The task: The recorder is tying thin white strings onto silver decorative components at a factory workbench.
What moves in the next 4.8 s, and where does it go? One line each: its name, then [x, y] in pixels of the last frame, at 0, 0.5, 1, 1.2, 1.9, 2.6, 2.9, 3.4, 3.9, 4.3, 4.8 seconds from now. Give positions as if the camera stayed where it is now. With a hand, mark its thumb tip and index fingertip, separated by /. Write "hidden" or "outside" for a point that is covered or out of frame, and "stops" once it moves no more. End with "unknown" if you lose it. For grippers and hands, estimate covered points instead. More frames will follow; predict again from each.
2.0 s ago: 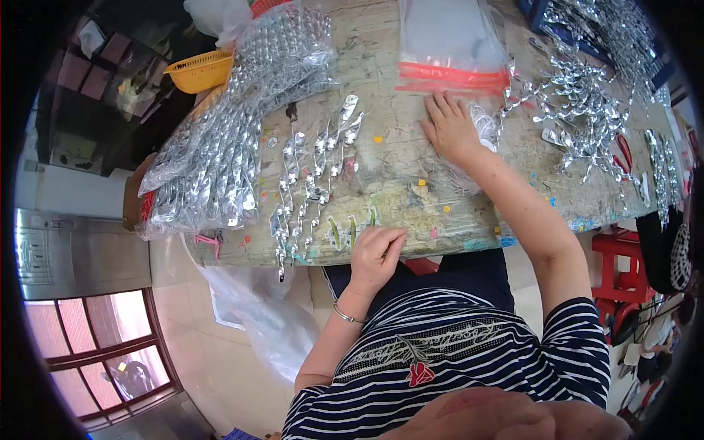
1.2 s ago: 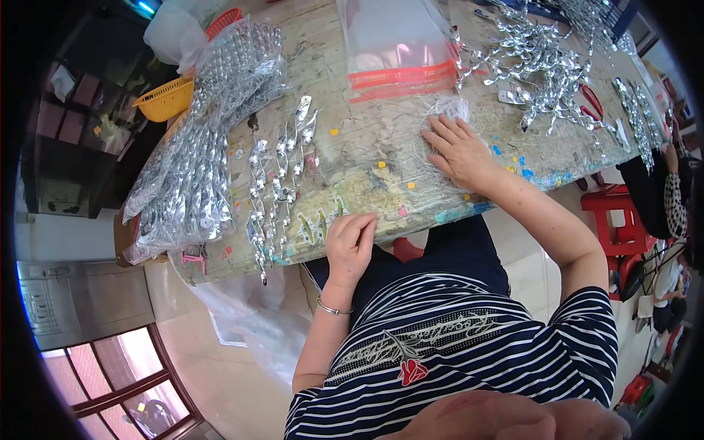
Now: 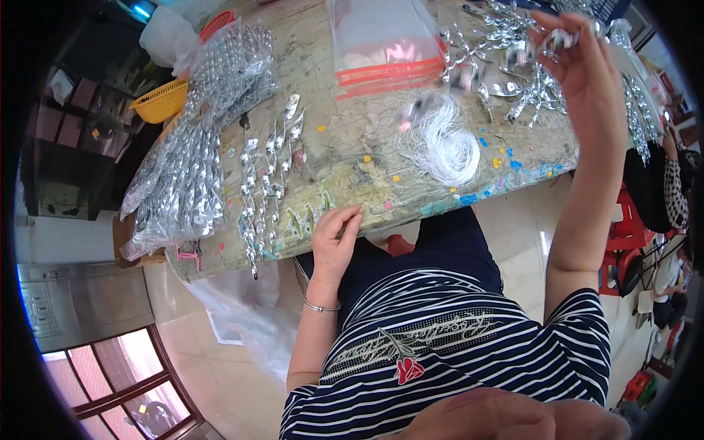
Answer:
twisted silver spiral strip: [495, 68] [375, 233] [263, 247] [295, 209] [370, 228] [364, 228] stops
single thin white string: hidden hidden hidden hidden [469, 96] [388, 218] [387, 218] [386, 221] stops
left hand: [357, 223]/[356, 211] [306, 228]/[309, 193] [236, 226]/[238, 193] [304, 230]/[307, 206] [370, 245]/[378, 229] [370, 246]/[362, 215] [375, 249]/[366, 216] [373, 250]/[364, 217] [375, 254]/[365, 219] [371, 258]/[358, 225] [371, 256]/[355, 224]
right hand: [578, 29]/[550, 20] [440, 236]/[421, 226] [468, 173]/[463, 154] [467, 129]/[469, 117] [500, 96]/[486, 91] [394, 222]/[395, 224] [394, 219]/[396, 220] [394, 223]/[395, 222] stops

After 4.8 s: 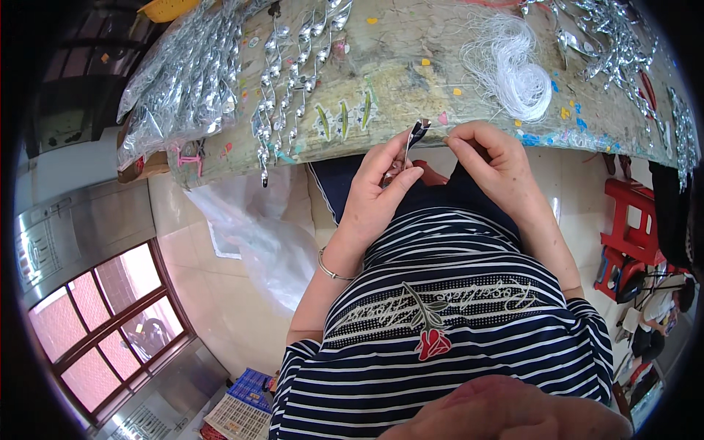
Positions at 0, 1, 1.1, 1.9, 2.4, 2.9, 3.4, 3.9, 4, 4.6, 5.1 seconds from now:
twisted silver spiral strip: [410, 144] [409, 144] [409, 144] [409, 147] [410, 148] [418, 158] [422, 159] [424, 165] [425, 166] [431, 182] [338, 233]
single thin white string: [440, 137] [437, 137] [437, 137] [434, 140] [436, 137] [436, 141] [436, 142] [438, 149] [439, 150] [447, 159] [433, 171]
left hand: [415, 175]/[403, 133] [417, 175]/[408, 136] [416, 174]/[408, 136] [417, 174]/[409, 141] [417, 175]/[410, 145] [425, 182]/[423, 138] [426, 186]/[427, 137] [426, 190]/[431, 143] [425, 189]/[431, 146] [427, 196]/[439, 159] [427, 179]/[435, 168]
right hand: [455, 146]/[451, 142] [452, 150]/[449, 144] [452, 150]/[449, 144] [449, 153]/[446, 146] [449, 151]/[447, 143] [446, 150]/[442, 144] [446, 153]/[444, 147] [446, 160]/[444, 154] [447, 160]/[446, 154] [454, 154]/[453, 155] [438, 167]/[439, 169]

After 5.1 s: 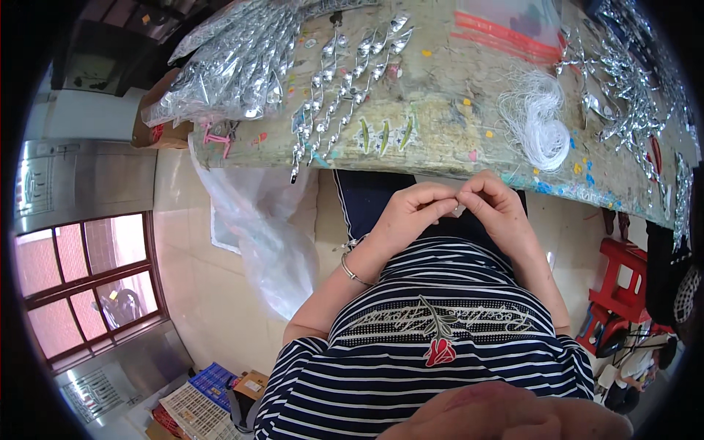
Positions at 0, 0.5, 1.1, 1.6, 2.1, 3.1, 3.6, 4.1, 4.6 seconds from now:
twisted silver spiral strip: [357, 241] [353, 234] [372, 214] [383, 213] stops
single thin white string: [458, 200] [446, 215] [473, 186] [478, 190] [484, 191] [481, 195] [469, 196] [466, 197] [475, 191]
left hand: [451, 206]/[458, 198] [430, 216]/[435, 213] [450, 196]/[454, 193] [462, 201]/[466, 200] [459, 205]/[462, 206] [456, 209]/[462, 208] [461, 206]/[466, 203] [462, 207]/[467, 208] [462, 200]/[466, 201]
right hand: [463, 197]/[463, 199] [461, 218]/[462, 211] [490, 199]/[487, 199] [497, 187]/[496, 185] [508, 176]/[503, 177] [516, 165]/[503, 166] [479, 198]/[475, 195] [475, 201]/[472, 198] [490, 186]/[476, 183]

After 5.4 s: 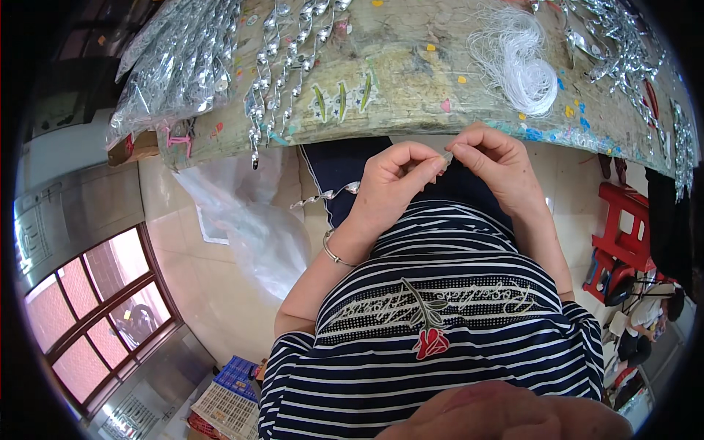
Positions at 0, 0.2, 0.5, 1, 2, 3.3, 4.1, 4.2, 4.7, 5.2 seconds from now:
right hand: [457, 150]/[451, 150] [458, 149]/[455, 151] [468, 149]/[470, 149] [461, 149]/[459, 151] [461, 145]/[458, 146] [455, 159]/[452, 157] [453, 165]/[444, 153] [453, 164]/[445, 153] [454, 163]/[451, 161] [455, 162]/[453, 161]

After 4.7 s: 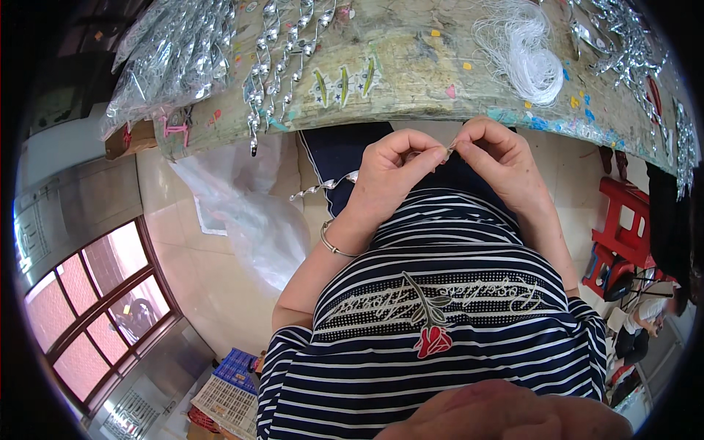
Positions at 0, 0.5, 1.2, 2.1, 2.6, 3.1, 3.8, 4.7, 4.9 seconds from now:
single thin white string: [451, 147] [451, 149] [447, 153] [457, 147] [440, 146] stops
right hand: [460, 149]/[457, 148] [461, 149]/[459, 148] [458, 154]/[454, 150] [474, 149]/[471, 152] [449, 167]/[449, 159] [452, 157]/[452, 149] [447, 140]/[442, 143] [452, 152]/[448, 144] [449, 152]/[448, 146]

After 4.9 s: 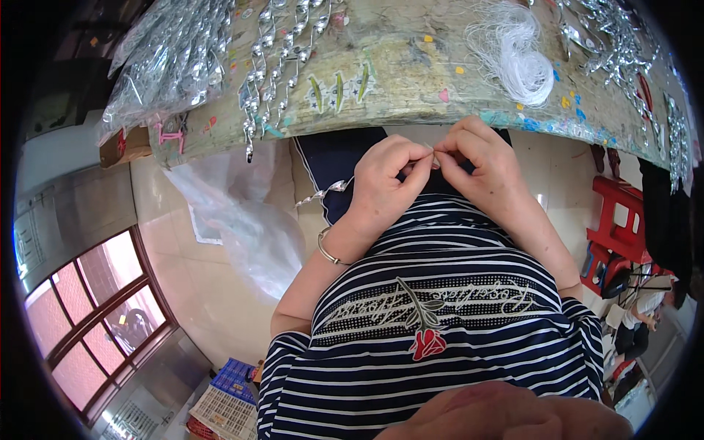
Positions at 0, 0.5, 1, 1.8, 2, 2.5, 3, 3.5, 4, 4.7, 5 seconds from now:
single thin white string: [433, 152] [436, 147] [437, 145] [433, 147] [435, 148] [434, 149] [466, 146] [458, 152] [436, 148] [439, 140] [440, 144]
left hand: [426, 160]/[426, 156] [428, 157]/[430, 156] [428, 159]/[429, 156] [427, 159]/[430, 154] [427, 160]/[430, 153] [428, 160]/[428, 157] [436, 165]/[441, 161] [441, 166]/[448, 161] [435, 160]/[440, 156] [424, 151]/[433, 151] [430, 156]/[434, 152]
right hand: [446, 155]/[444, 149] [445, 153]/[444, 149] [443, 151]/[442, 147] [444, 153]/[441, 145] [441, 157]/[436, 143] [445, 148]/[442, 147] [498, 113]/[497, 123] [489, 124]/[486, 128] [444, 148]/[442, 147] [453, 128]/[445, 132] [451, 133]/[444, 138]

